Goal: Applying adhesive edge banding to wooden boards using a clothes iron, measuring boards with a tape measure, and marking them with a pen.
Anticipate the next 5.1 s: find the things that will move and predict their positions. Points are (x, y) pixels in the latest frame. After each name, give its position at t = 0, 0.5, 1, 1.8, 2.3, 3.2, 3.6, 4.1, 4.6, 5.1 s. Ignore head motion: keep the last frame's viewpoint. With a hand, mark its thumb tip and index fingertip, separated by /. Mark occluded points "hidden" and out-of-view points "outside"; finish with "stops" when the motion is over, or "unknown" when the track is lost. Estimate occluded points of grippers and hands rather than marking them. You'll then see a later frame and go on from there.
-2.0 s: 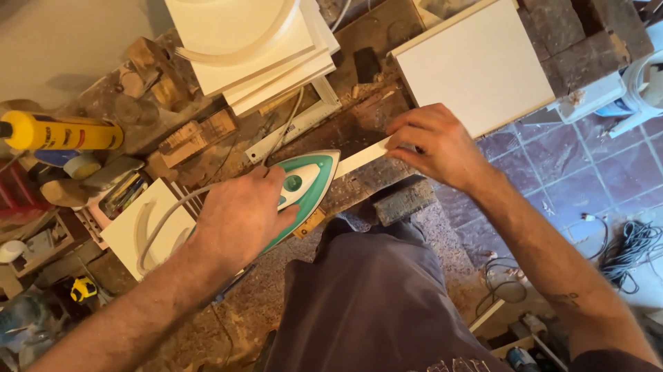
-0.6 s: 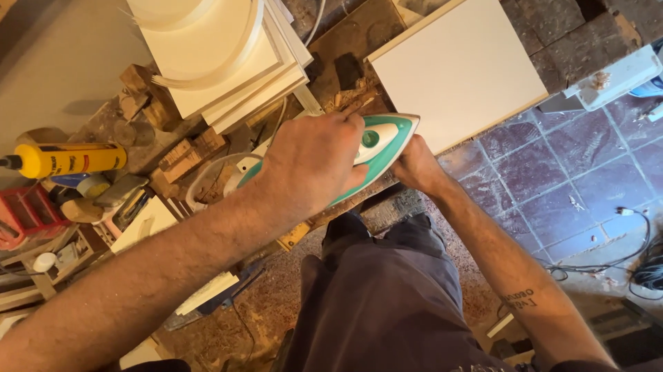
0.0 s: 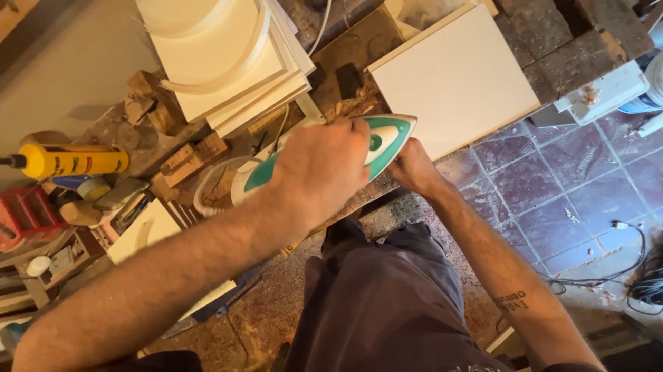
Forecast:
teal and white clothes iron: (350, 154) (346, 154) (335, 177) (317, 177) (243, 218) (246, 214) (249, 213) (327, 169) (312, 176) (252, 215)
left hand: (372, 164)/(350, 154) (374, 161)/(345, 149) (357, 168)/(336, 151) (316, 189)/(312, 175) (255, 231)/(224, 214) (256, 227)/(230, 206) (259, 226)/(239, 200) (345, 178)/(327, 158) (322, 192)/(317, 162) (272, 229)/(246, 207)
right hand: (368, 156)/(375, 158) (365, 159)/(377, 164) (364, 162)/(370, 167) (364, 160)/(361, 154) (367, 162)/(370, 152) (367, 161)/(371, 152) (368, 162)/(372, 152) (365, 160)/(367, 153) (368, 159)/(364, 149) (369, 163)/(372, 153)

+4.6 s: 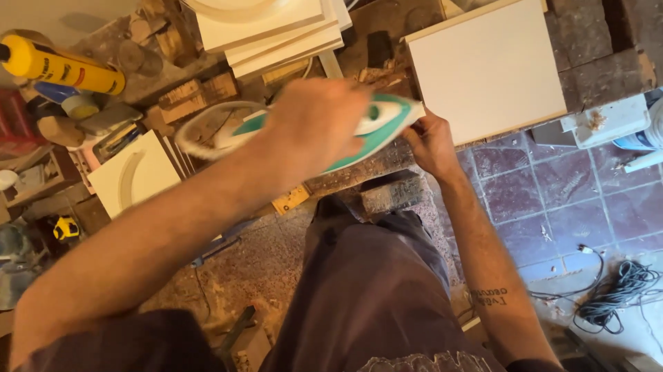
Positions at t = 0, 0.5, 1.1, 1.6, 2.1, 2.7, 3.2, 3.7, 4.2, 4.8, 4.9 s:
teal and white clothes iron: (342, 130) (271, 159) (395, 114) (249, 163) (183, 145) (188, 178) (191, 185) stops
white laminated board: (357, 140) (360, 139) (358, 140) (358, 140) (357, 137) (342, 137) (341, 142) (343, 147) (344, 145) (300, 158) (292, 161)
wooden block with drilled holes: (289, 197) (289, 197) (289, 197) (289, 197) (289, 197) (289, 197) (283, 191) (266, 221) (270, 176) (415, 126) (397, 140)
white edge banding strip: (362, 132) (365, 130) (362, 132) (361, 132) (362, 130) (347, 133) (346, 138) (346, 143) (349, 142) (295, 158) (287, 161)
left hand: (357, 144)/(359, 112) (295, 173)/(270, 146) (426, 113)/(420, 109) (242, 177)/(225, 155) (157, 170)/(127, 161) (161, 205)/(139, 193) (261, 219)/(236, 189) (256, 248)/(201, 185) (265, 204)/(252, 131) (404, 151)/(421, 63) (382, 160)/(399, 76)
right hand: (396, 129)/(395, 118) (393, 134)/(399, 125) (390, 128)/(391, 131) (402, 134)/(405, 116) (391, 134)/(392, 117) (368, 131)/(366, 117) (366, 128)/(365, 118) (372, 134)/(378, 118) (384, 124)/(391, 112) (406, 126)/(409, 124) (402, 128)/(404, 127)

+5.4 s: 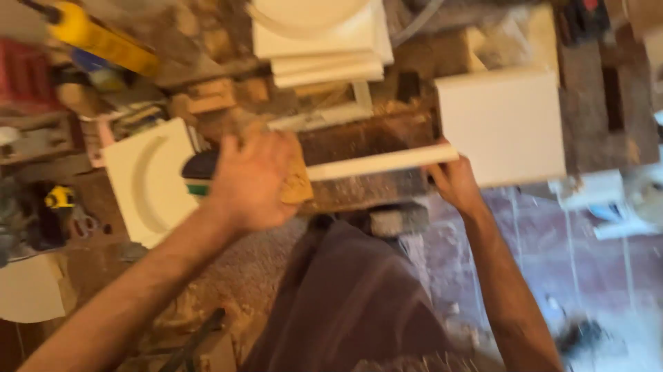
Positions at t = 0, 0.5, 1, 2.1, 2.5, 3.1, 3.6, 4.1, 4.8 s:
white laminated board: (368, 173) (335, 171) (387, 162) (367, 164) (370, 181) (366, 169) (365, 164) (364, 162) (352, 161)
wooden block with drilled holes: (290, 174) (443, 163) (363, 172) (267, 198) stops
white edge banding strip: (373, 163) (331, 168) (395, 159) (370, 156) (350, 140) hidden hidden hidden hidden
left hand: (293, 211)/(288, 135) (439, 187)/(470, 113) (366, 195)/(374, 128) (301, 198)/(288, 168) (296, 184)/(295, 164) (283, 174)/(296, 173) (278, 173)/(292, 172) (293, 180)/(291, 169) (294, 182)/(290, 168)
right hand: (420, 163)/(428, 148) (427, 168)/(433, 161) (417, 163)/(422, 158) (417, 165)/(422, 150) (416, 149)/(426, 154) (402, 155)/(406, 160) (423, 141)/(421, 158) (413, 162)/(410, 156) (321, 211)/(326, 182)

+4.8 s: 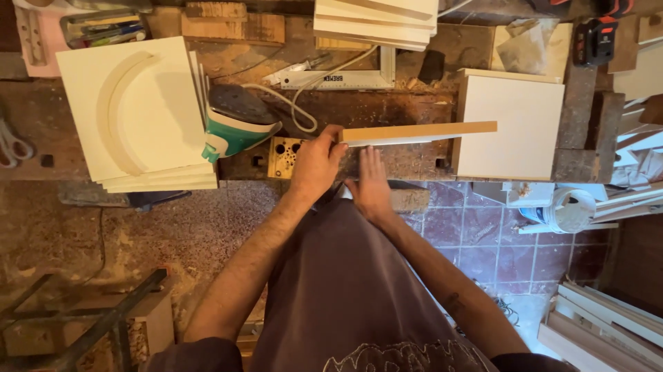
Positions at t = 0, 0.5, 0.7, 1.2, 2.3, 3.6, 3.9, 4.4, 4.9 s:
white laminated board: (416, 134) (414, 131) (397, 133) (364, 138) (392, 135) (411, 133) (424, 134) stops
white edge banding strip: hidden hidden hidden hidden (337, 60) (421, 78) (425, 92) (430, 113) (428, 118)
left hand: (346, 145)/(342, 130) (340, 145)/(340, 127) (337, 149)/(337, 127) (203, 190)/(212, 183) (275, 129)/(276, 85) (367, 110)/(355, 113) (382, 119)/(358, 113) (376, 127)/(366, 112) (374, 130)/(369, 115)
right hand: (347, 180)/(360, 151) (372, 176)/(366, 167) (404, 146)/(409, 130) (387, 125)/(386, 115) (414, 116)/(414, 98) (480, 103)/(472, 99) (508, 99)/(488, 87) (486, 117)/(488, 97) (424, 145)/(421, 132)

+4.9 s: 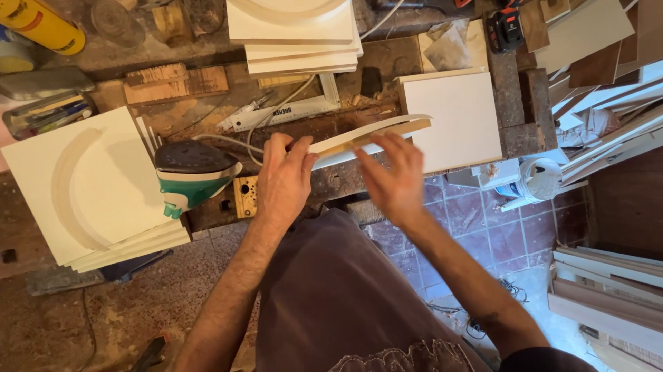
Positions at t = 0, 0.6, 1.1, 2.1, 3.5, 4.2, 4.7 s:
left hand: (315, 152)/(308, 140) (312, 155)/(308, 141) (312, 161)/(306, 139) (304, 159)/(297, 145) (306, 160)/(299, 146) (305, 158)/(299, 144) (218, 194)/(200, 180)
right hand: (365, 155)/(358, 145) (369, 137)/(369, 122) (388, 138)/(387, 122) (418, 129)/(415, 117) (327, 156)/(323, 149) (328, 154)/(329, 148) (328, 153)/(331, 150)

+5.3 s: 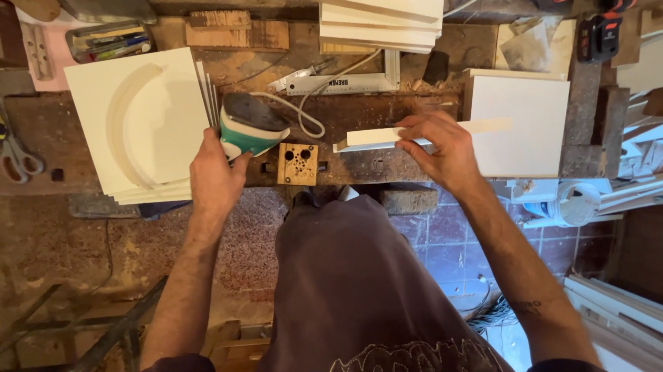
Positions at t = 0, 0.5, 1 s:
teal and white clothes iron: (249, 126) (286, 95) (345, 150)
white laminated board: (409, 138) (415, 145) (439, 145)
white edge banding strip: (425, 131) (431, 137) (450, 141)
left hand: (249, 157)/(223, 134) (290, 105)/(269, 75) (377, 152)/(368, 116)
right hand: (396, 139)/(399, 136) (398, 144)/(404, 140) (413, 153)/(414, 145)

